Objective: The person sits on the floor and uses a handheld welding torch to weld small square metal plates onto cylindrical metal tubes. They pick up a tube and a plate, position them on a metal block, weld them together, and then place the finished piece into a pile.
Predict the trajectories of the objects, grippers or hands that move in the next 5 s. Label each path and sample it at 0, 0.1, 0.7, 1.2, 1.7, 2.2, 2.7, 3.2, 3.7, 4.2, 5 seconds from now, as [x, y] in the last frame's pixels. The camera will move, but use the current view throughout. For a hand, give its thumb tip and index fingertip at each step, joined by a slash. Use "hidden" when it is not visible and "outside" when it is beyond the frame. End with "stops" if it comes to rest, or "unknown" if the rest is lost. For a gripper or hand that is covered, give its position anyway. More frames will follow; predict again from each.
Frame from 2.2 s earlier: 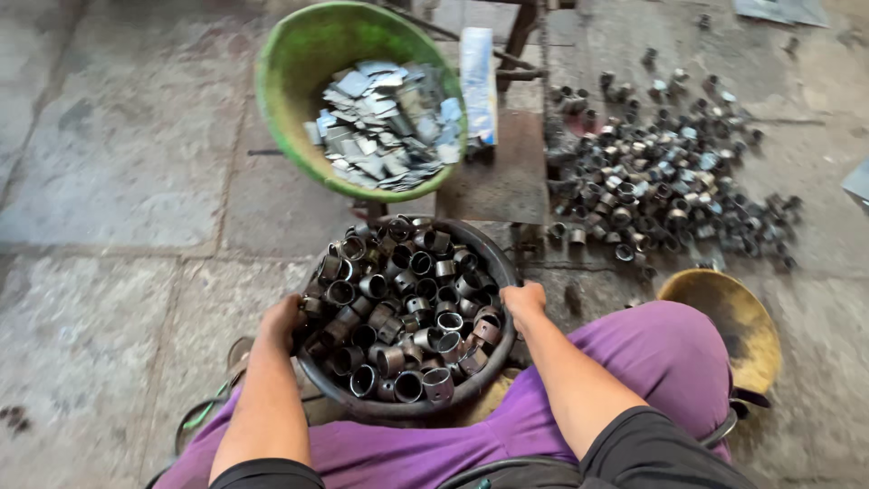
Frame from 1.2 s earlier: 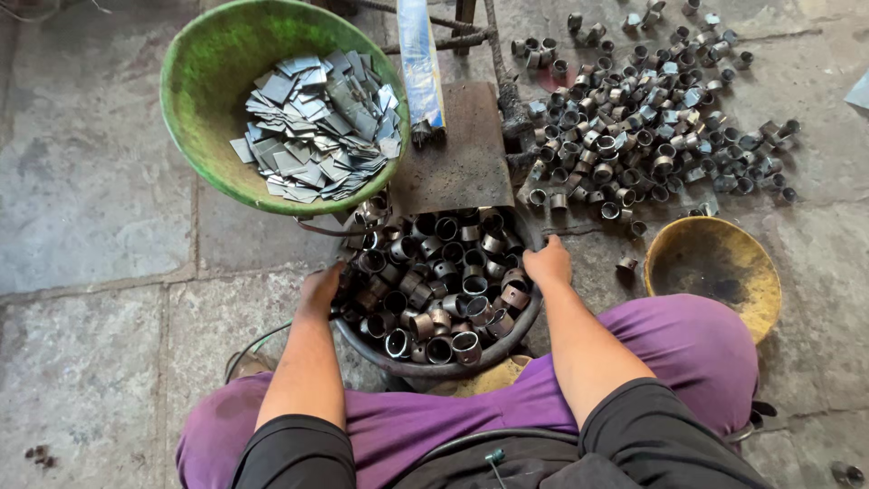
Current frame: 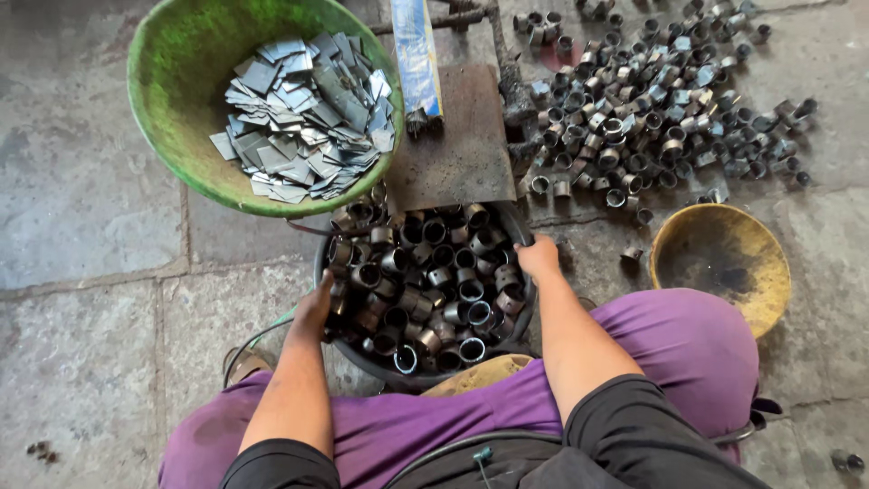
welding electrode holder with cable: hidden hidden hidden [715, 440] outside [847, 134] [620, 137] [578, 163] [550, 181] [543, 182] [537, 186]
short metal tube: hidden hidden hidden hidden hidden [359, 264] [395, 236] [483, 198] [461, 170] [454, 164] [445, 160]
left hand: [329, 270]/[327, 292] [335, 270]/[329, 294] [364, 288]/[343, 276] [377, 297]/[365, 279] [385, 325]/[376, 305] [384, 260]/[368, 244] [401, 248]/[383, 217] [463, 217]/[467, 190] [452, 183]/[449, 169] [454, 178]/[446, 156] [351, 124]/[334, 106]
right hand: [515, 245]/[524, 241] [520, 243]/[530, 235] [712, 227]/[724, 203] [722, 407]/[693, 397] [850, 350]/outside outside/[836, 106] [670, 115]/[613, 130] [570, 175]/[571, 153] [539, 188]/[549, 166] [528, 187]/[540, 164] [526, 200]/[537, 174]

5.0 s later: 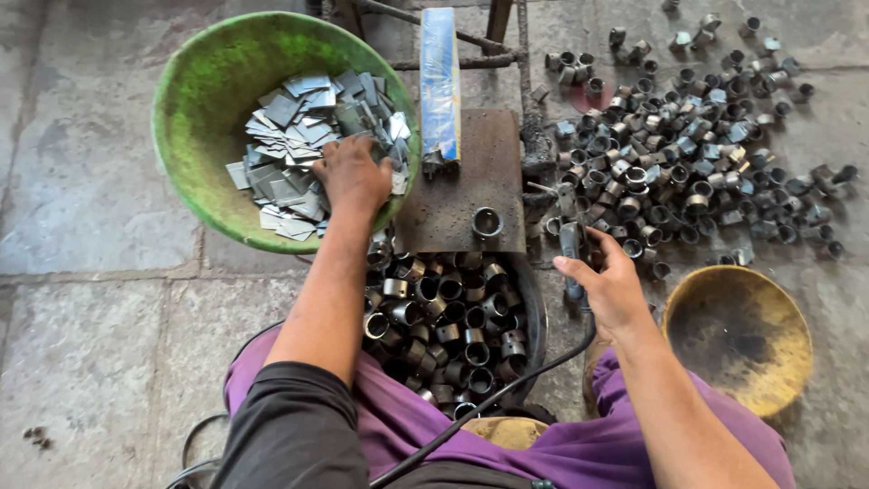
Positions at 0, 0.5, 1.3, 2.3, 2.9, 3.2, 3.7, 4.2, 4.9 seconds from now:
welding electrode holder with cable: [572, 247] [568, 248] [567, 250] [577, 245] [574, 246] [565, 248] [556, 252] [555, 252] [545, 258]
small square metal plate: hidden hidden [358, 148] [480, 222] [480, 219] [481, 219] [481, 215] stops
left hand: [388, 164]/[373, 144] [384, 168]/[369, 146] [383, 163]/[361, 144] [477, 240]/[468, 214] [477, 239]/[464, 206] [478, 241]/[465, 204] [475, 234]/[472, 194] [475, 231]/[460, 192] [476, 233]/[470, 219]
right hand: [560, 262]/[572, 233] [556, 260]/[569, 230] [554, 261]/[568, 230] [565, 251]/[576, 227] [559, 255]/[572, 230] [541, 268]/[579, 238] [528, 276]/[570, 236] [529, 275]/[569, 237] [520, 286]/[559, 242]

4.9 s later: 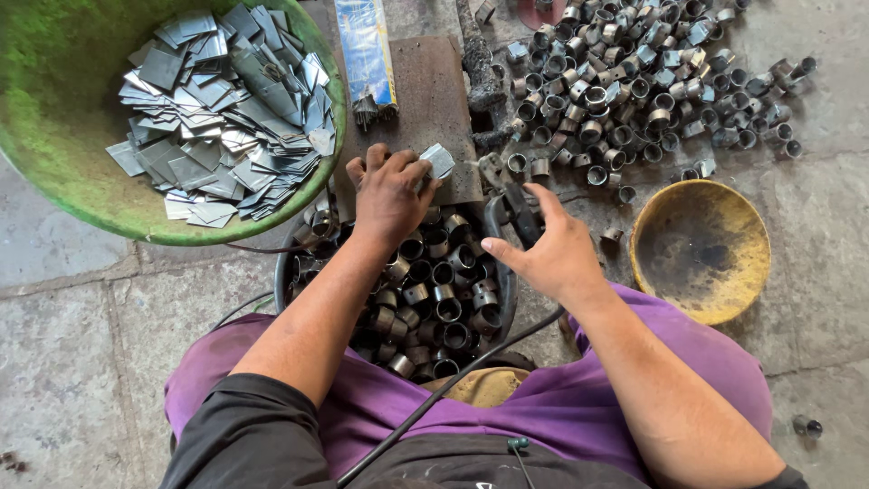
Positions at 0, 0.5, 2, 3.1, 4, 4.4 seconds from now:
welding electrode holder with cable: [516, 212] [503, 209] [494, 216] [466, 225] [455, 229] [442, 223]
left hand: [436, 186]/[428, 170] [436, 184]/[429, 171] [441, 196]/[428, 173] [388, 136]/[383, 116] stops
right hand: [491, 247]/[530, 191] [474, 248]/[510, 188] [468, 251]/[504, 193] [476, 251]/[476, 213] [458, 255]/[457, 218] [453, 257]/[451, 222]

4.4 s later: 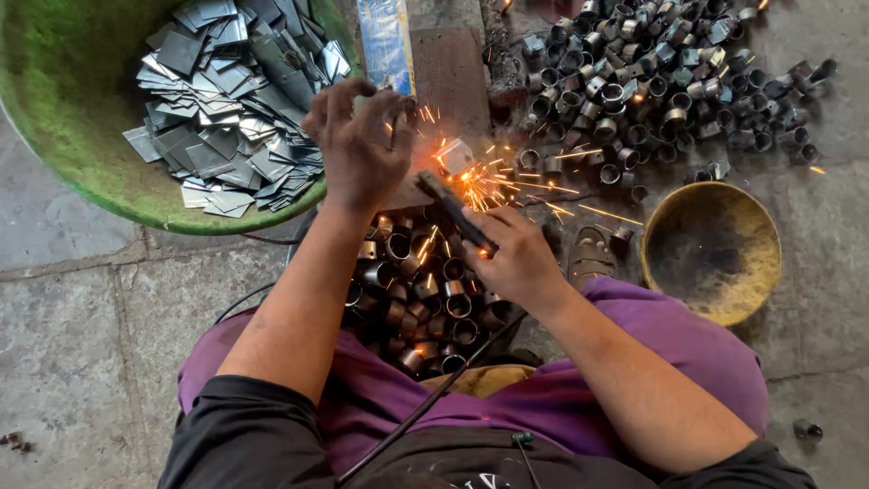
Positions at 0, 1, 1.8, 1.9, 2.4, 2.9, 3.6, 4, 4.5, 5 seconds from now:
welding electrode holder with cable: [454, 212] [458, 213] [467, 223] [466, 220] [527, 181] [518, 212] [535, 223] [552, 190] [533, 196] [528, 198]
short metal tube: [455, 163] [455, 163] [455, 163] [455, 163] [455, 163] [455, 163] [455, 163] [455, 163] [479, 125] hidden
small square metal plate: [455, 156] [455, 156] [455, 156] [455, 156] [455, 156] [455, 156] [455, 156] [455, 156] [479, 121] hidden
left hand: [400, 122]/[397, 102] [400, 118]/[395, 99] [398, 115]/[394, 94] [397, 115]/[392, 96] [387, 107]/[378, 80] [397, 121]/[391, 95] [382, 124]/[388, 89] [381, 104]/[376, 78] [273, 56]/[261, 30] [309, 84]/[298, 68]
right hand: [463, 247]/[462, 212] [467, 244]/[467, 209] [468, 241]/[471, 210] [468, 242]/[472, 208] [537, 208]/[557, 162] [498, 254]/[528, 188] [497, 241]/[531, 185] [545, 204]/[543, 161] [544, 186]/[536, 181] [528, 214]/[524, 201]

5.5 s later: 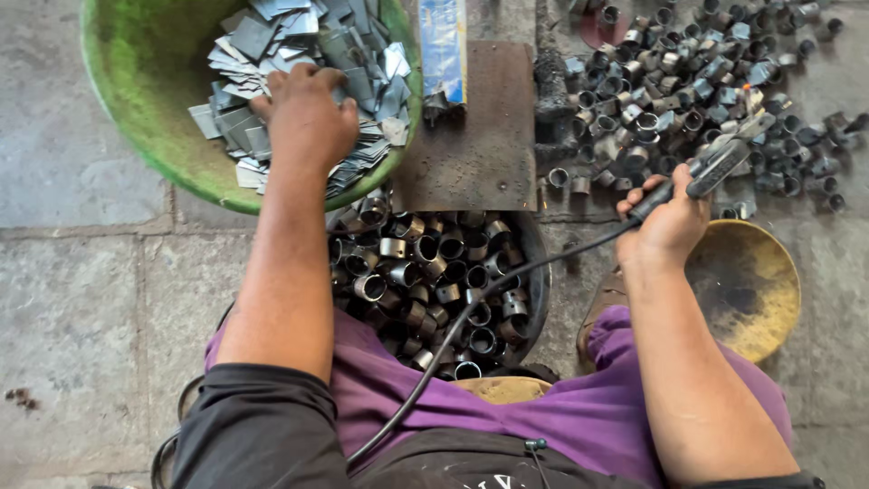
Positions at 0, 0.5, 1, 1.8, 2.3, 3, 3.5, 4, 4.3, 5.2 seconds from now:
welding electrode holder with cable: [695, 177] [667, 160] [657, 157] [636, 173] [631, 181] [621, 183] [609, 184] [609, 185] [629, 185] [617, 195]
short metal tube: hidden hidden [447, 255] [499, 220] [486, 173] stops
small square metal plate: hidden hidden hidden hidden hidden hidden hidden hidden [337, 95] [485, 176]
left hand: [347, 107]/[342, 82] [359, 122]/[355, 105] [445, 275]/[438, 260] [486, 242]/[483, 220] [484, 192]/[481, 163] [461, 171]/[469, 157] [351, 120]/[348, 106] [352, 118]/[329, 105] [347, 105]/[332, 68] [480, 200]/[474, 158]
right hand: [681, 168]/[680, 172] [648, 165]/[655, 160] [636, 177]/[646, 158] [627, 192]/[636, 167] [629, 192]/[636, 168] [624, 191]/[624, 174] [614, 193]/[612, 177] [615, 197]/[612, 176] [631, 199]/[629, 180] [629, 201]/[621, 185]

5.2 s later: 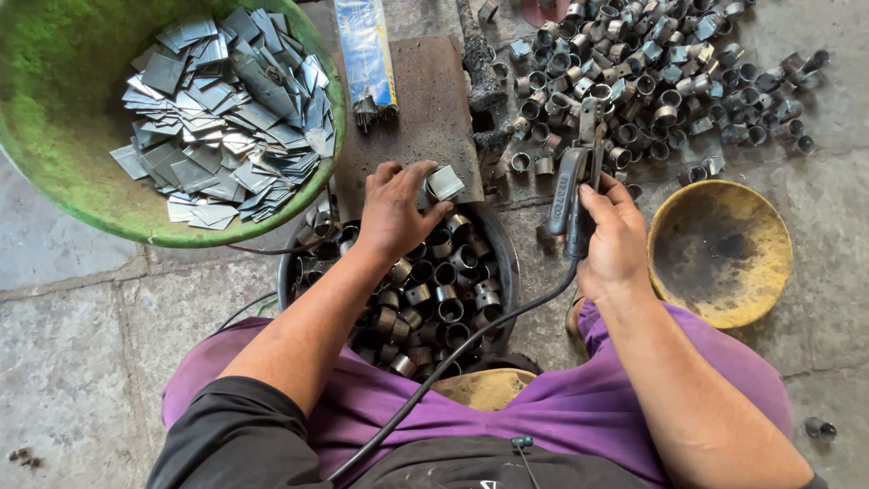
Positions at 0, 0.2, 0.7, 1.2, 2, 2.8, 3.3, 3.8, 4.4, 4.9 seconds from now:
welding electrode holder with cable: [576, 185] [578, 188] [560, 199] [516, 221] hidden [504, 227] [504, 226] [523, 212] [507, 220] [505, 221]
left hand: [445, 207]/[431, 167] [442, 204]/[430, 161] [437, 200]/[427, 161] [439, 200]/[434, 188] stops
right hand: [587, 190]/[580, 174] [580, 190]/[579, 174] [535, 230]/[564, 196] [492, 260]/[522, 201] unknown

